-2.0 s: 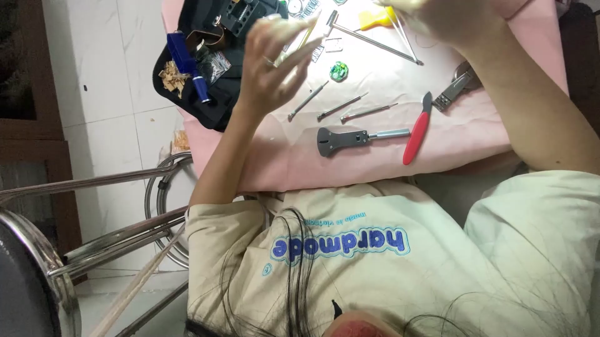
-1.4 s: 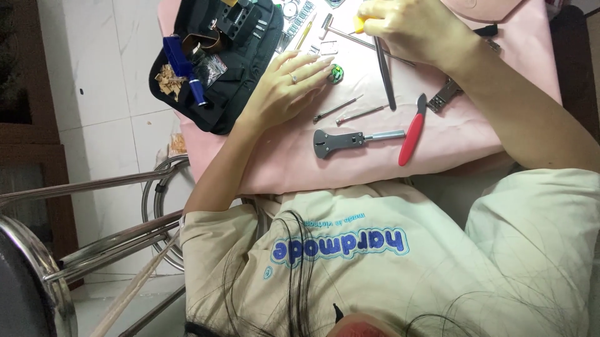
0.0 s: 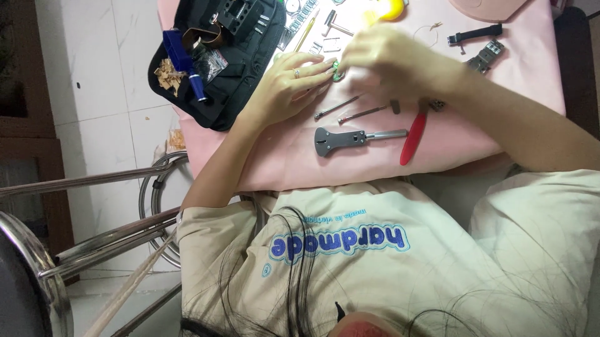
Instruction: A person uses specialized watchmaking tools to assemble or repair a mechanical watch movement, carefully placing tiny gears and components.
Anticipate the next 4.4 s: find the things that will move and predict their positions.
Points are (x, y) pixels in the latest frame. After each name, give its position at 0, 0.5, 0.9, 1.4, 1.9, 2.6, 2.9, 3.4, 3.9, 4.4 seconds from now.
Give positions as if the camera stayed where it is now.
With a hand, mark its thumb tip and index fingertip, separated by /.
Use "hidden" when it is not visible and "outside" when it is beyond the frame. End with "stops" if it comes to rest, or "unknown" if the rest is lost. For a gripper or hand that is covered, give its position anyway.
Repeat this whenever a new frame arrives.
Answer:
metal tweezers: (394, 101) (394, 101) (388, 81) (362, 76) (354, 62) (387, 44) (400, 39) (387, 41) (382, 39) (382, 32)
yellow plastic tool: (387, 10) (373, 15) (393, 3) stops
right hand: (350, 84)/(344, 71) (368, 15)/(370, 6) (395, 69)/(376, 71) (378, 58)/(369, 56) (363, 38)/(358, 37) (357, 35)/(356, 27) (348, 40)/(346, 35) (349, 44)/(352, 41) (352, 44)/(338, 31) (352, 46)/(346, 32)

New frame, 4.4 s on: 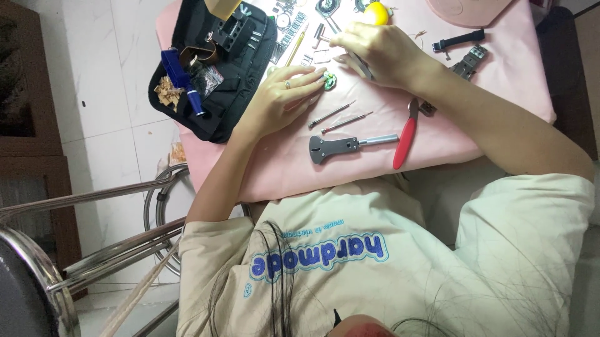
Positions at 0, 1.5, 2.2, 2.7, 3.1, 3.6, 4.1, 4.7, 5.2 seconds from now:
metal tweezers: (352, 52) (351, 53) (351, 54) (344, 48) (341, 38) (329, 62) (342, 60) stops
right hand: (343, 55)/(336, 42) (343, 55)/(335, 43) (343, 56)/(335, 45) (357, 51)/(331, 32) (337, 55)/(336, 44) (338, 61)/(334, 50) (350, 59)/(360, 51) (348, 65)/(363, 57) (349, 65)/(360, 56)

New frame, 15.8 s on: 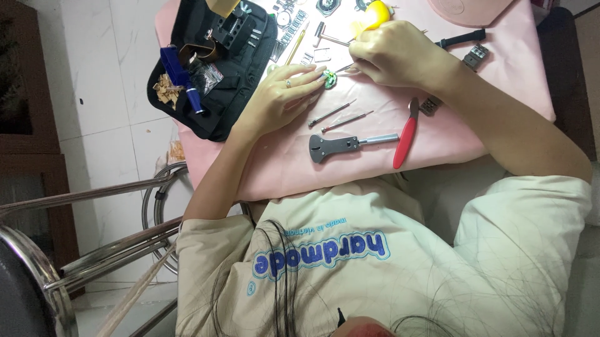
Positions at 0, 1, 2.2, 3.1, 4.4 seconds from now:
metal tweezers: (347, 67) (347, 68) (344, 70) (344, 68) (345, 49)
right hand: (354, 68)/(368, 58) (353, 68)/(369, 59) (356, 64)/(367, 62) (356, 63)/(367, 61) (349, 45)/(361, 44)

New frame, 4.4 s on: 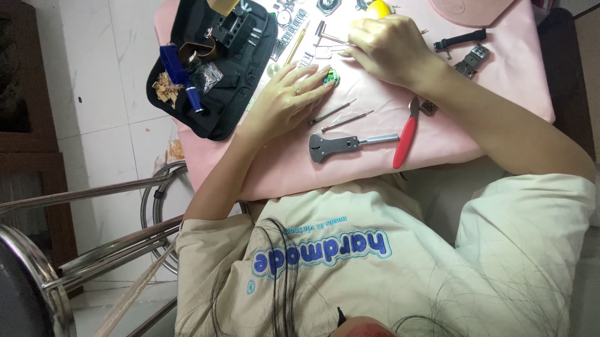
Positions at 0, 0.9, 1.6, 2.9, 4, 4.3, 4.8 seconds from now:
metal tweezers: (345, 48) (351, 69) stops
right hand: (349, 44)/(361, 42) (359, 68)/(369, 60) (350, 74)/(367, 64) stops

